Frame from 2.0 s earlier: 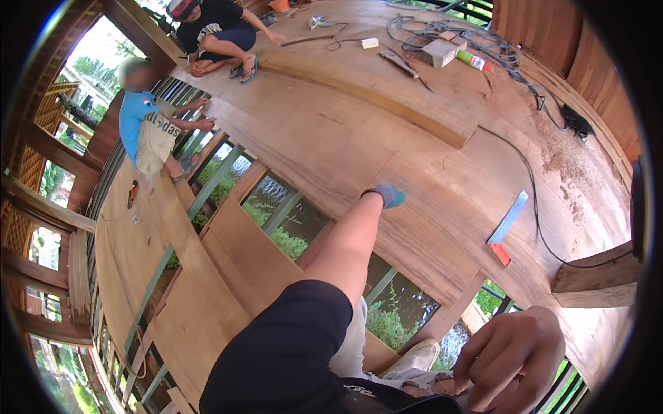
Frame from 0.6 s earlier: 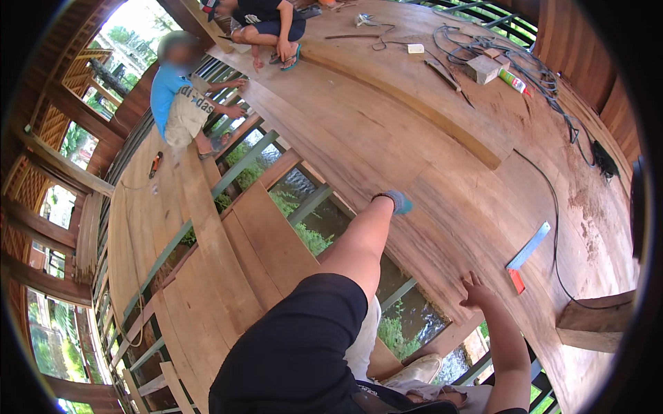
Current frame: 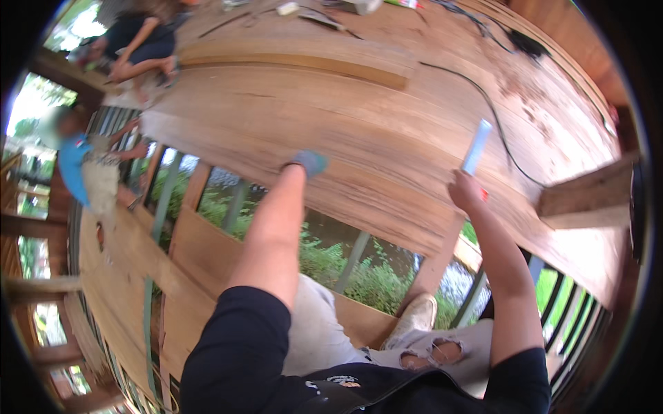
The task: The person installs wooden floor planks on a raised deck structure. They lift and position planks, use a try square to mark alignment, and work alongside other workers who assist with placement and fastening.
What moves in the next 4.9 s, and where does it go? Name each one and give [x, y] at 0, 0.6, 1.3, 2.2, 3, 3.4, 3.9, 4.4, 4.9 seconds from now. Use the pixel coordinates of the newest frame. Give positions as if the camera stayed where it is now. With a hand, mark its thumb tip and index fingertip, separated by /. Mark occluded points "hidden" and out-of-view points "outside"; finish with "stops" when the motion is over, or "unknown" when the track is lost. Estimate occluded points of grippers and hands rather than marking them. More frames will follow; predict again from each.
try square with steel blade and orange handle: [473, 157] [473, 157] [473, 157] [473, 157] [473, 157] [473, 170] [478, 177] stops
left hand: [331, 161]/[327, 161] [335, 159]/[330, 158] [342, 160]/[334, 161] [345, 159]/[336, 157] [325, 162]/[317, 158] [302, 159]/[293, 159] [330, 161]/[323, 162] [327, 159]/[319, 161] [321, 156]/[313, 157]
right hand: [449, 189]/[453, 175] [448, 214]/[450, 201] [452, 220]/[454, 205] [457, 217]/[459, 207] [465, 198]/[459, 179] [469, 206]/[470, 190] [475, 210]/[477, 196] stops

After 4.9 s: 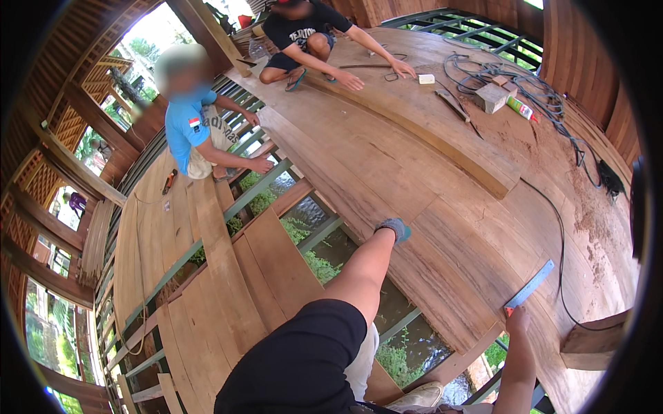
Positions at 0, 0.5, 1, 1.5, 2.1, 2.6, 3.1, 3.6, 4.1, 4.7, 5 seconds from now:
try square with steel blade and orange handle: [526, 291] [526, 291] [524, 294] [523, 297] [529, 306] [529, 294] [528, 300] stops
left hand: [405, 229]/[397, 226] [412, 236]/[404, 236] [410, 243]/[403, 241] [422, 302]/[431, 277] [416, 296]/[426, 274] [419, 299]/[423, 281] [422, 305]/[432, 278] stops

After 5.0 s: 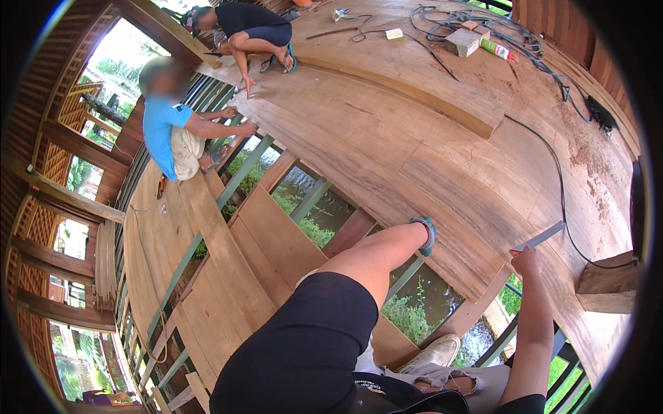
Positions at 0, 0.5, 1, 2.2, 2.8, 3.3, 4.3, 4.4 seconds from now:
try square with steel blade and orange handle: [536, 240] [534, 238] [535, 239] [537, 217] stops
right hand: [514, 258]/[524, 255] [514, 258]/[524, 253] [518, 260]/[523, 257] [513, 250]/[521, 234] [495, 279]/[514, 266] [504, 227]/[509, 213] [494, 230]/[500, 224] [494, 229]/[500, 221]

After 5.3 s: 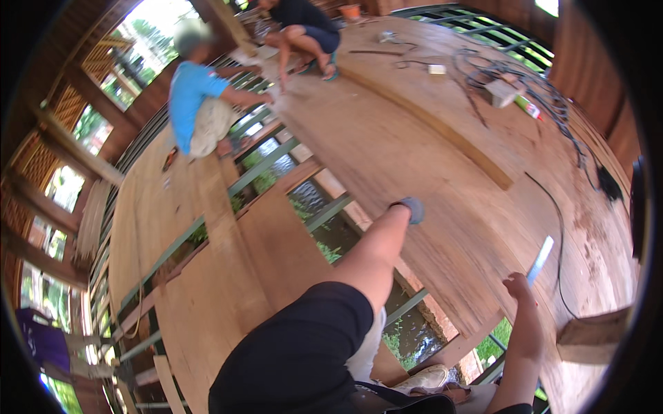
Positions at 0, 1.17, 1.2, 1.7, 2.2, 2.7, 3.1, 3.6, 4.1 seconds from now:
left hand: [418, 217]/[416, 216] [417, 229]/[414, 227] [422, 231]/[418, 229] [418, 222]/[413, 221] [423, 222]/[419, 221] [424, 221]/[420, 221] [423, 208]/[418, 195] [422, 222]/[418, 221] [423, 220]/[418, 218]

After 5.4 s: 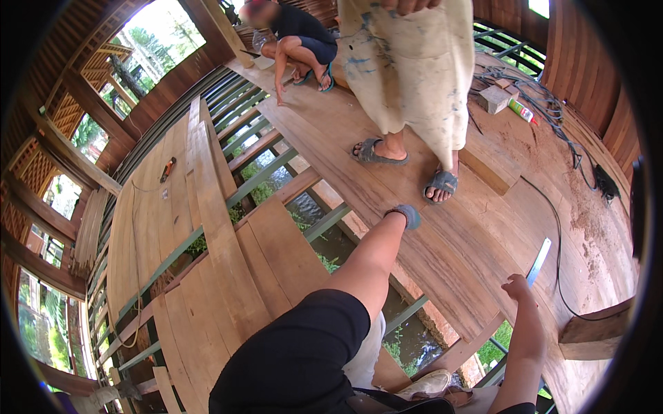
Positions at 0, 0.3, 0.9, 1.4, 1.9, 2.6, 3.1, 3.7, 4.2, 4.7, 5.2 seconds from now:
left hand: [415, 219]/[410, 216] [427, 229]/[422, 227] [410, 226]/[404, 222] [396, 222]/[389, 223] [400, 219]/[401, 220] [404, 218]/[398, 221] [403, 216]/[401, 217] [409, 224]/[403, 222] [421, 217]/[418, 220] [297, 330]/[296, 330] [308, 340]/[308, 340]
right hand: [502, 287]/[508, 280] [506, 290]/[513, 282] [493, 289]/[500, 280] [493, 282]/[493, 280] [488, 269]/[488, 265] [483, 269]/[483, 263] [505, 289]/[506, 289] [494, 291]/[499, 283] [502, 276]/[505, 271] [460, 246]/[463, 238] [485, 355]/[487, 358]

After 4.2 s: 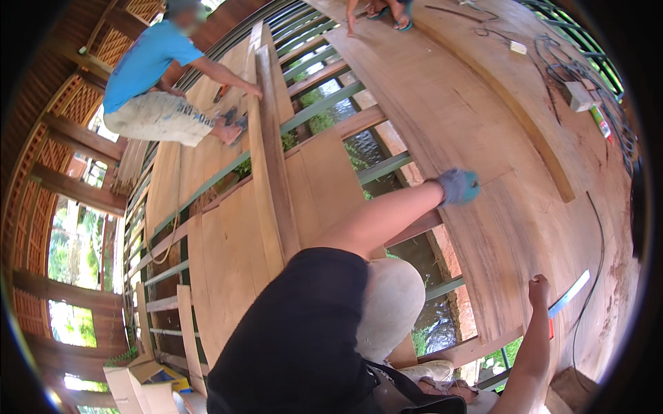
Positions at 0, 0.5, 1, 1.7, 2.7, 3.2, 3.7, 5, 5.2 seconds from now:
left hand: [474, 188]/[469, 190] [318, 275]/[316, 274] [325, 293]/[325, 292] [113, 262]/[139, 262] unknown
right hand: [531, 281]/[535, 277] [503, 232]/[508, 224] [487, 358]/[487, 361] [501, 311]/[521, 286] [321, 187]/[345, 179] [250, 187]/[278, 189] [258, 381]/[268, 396] [220, 125]/[234, 127] [202, 94]/[212, 96]

